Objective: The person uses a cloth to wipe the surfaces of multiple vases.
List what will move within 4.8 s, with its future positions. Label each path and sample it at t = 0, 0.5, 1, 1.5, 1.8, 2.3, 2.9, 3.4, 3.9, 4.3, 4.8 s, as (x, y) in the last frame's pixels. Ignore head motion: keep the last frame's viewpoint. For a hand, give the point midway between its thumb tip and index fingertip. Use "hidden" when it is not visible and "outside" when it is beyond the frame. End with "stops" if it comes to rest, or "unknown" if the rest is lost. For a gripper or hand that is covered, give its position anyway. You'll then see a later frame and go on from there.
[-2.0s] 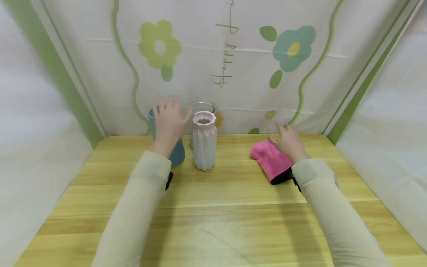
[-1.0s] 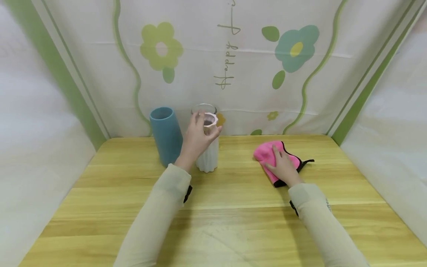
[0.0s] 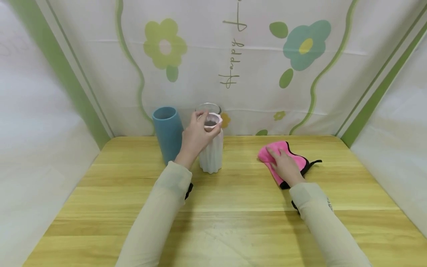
pink cloth with black trim: (282, 162) (282, 160) (277, 146) (257, 140) (241, 142) (235, 148) (231, 147) (233, 150) (235, 153) (237, 162) (235, 156)
left hand: (214, 116) (214, 117) (214, 118) (214, 119) (215, 119) (219, 121) (221, 119) stops
right hand: (270, 155) (275, 150) (278, 131) (258, 123) (242, 125) (233, 131) (230, 133) (230, 138) (231, 144) (233, 153) (234, 142)

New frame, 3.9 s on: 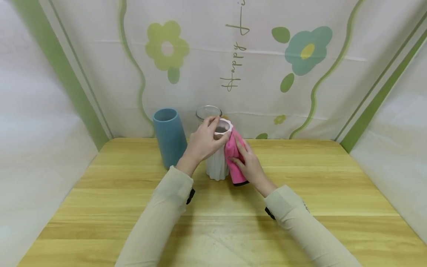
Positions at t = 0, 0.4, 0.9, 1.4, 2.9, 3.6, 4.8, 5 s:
pink cloth with black trim: (236, 156) (238, 166) (236, 159) (235, 158) (238, 173) (237, 157) (238, 174) (238, 174)
right hand: (232, 147) (234, 156) (235, 145) (232, 140) (234, 156) (235, 139) (233, 158) (233, 157)

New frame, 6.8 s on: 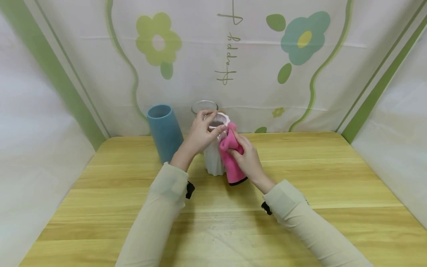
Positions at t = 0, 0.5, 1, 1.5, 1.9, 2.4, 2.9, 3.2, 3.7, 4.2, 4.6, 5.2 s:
pink cloth with black trim: (232, 155) (234, 168) (234, 168) (233, 161) (232, 153) (231, 156) (233, 166) (234, 168) (233, 161) (233, 156) (233, 159) (234, 170)
right hand: (230, 139) (229, 150) (230, 150) (231, 142) (231, 134) (228, 135) (229, 149) (230, 150) (231, 142) (231, 135) (230, 141) (230, 150)

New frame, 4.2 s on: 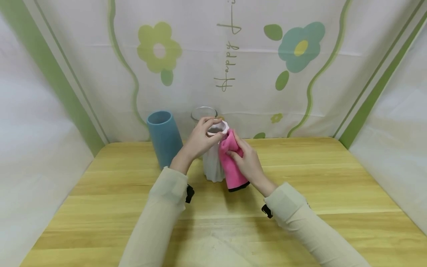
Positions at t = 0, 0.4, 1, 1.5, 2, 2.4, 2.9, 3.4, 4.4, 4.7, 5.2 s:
pink cloth with black trim: (232, 161) (232, 164) (233, 175) (234, 162) (233, 163) (233, 170) (234, 176) (234, 172) (233, 169) (234, 174) (235, 171)
right hand: (230, 140) (229, 146) (229, 155) (231, 142) (229, 143) (229, 152) (229, 156) (230, 152) (229, 151) (230, 156) (232, 151)

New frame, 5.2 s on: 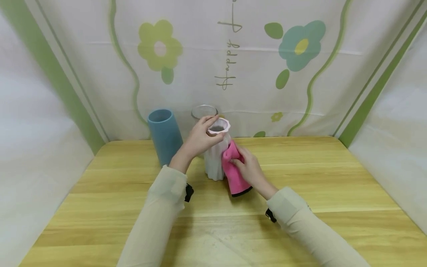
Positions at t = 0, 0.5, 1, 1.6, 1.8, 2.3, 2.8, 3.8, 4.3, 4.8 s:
pink cloth with black trim: (235, 169) (235, 158) (234, 159) (235, 163) (236, 171) (237, 176) (237, 173) (237, 159) (237, 161) (236, 169)
right hand: (232, 150) (232, 137) (230, 136) (232, 143) (232, 152) (232, 156) (232, 153) (234, 138) (232, 139) (233, 149)

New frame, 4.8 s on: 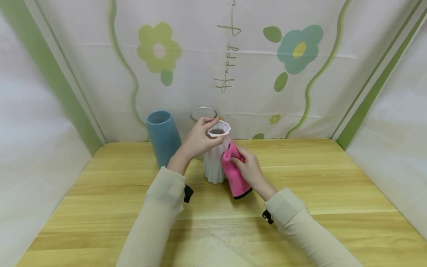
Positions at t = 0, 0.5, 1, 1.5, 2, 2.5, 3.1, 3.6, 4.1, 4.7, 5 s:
pink cloth with black trim: (235, 171) (236, 176) (236, 163) (236, 161) (237, 170) (236, 175) (236, 161) (233, 161) (235, 164) (236, 175) (236, 173)
right hand: (232, 151) (231, 156) (233, 143) (233, 139) (234, 149) (233, 154) (233, 142) (228, 141) (230, 146) (231, 155) (231, 151)

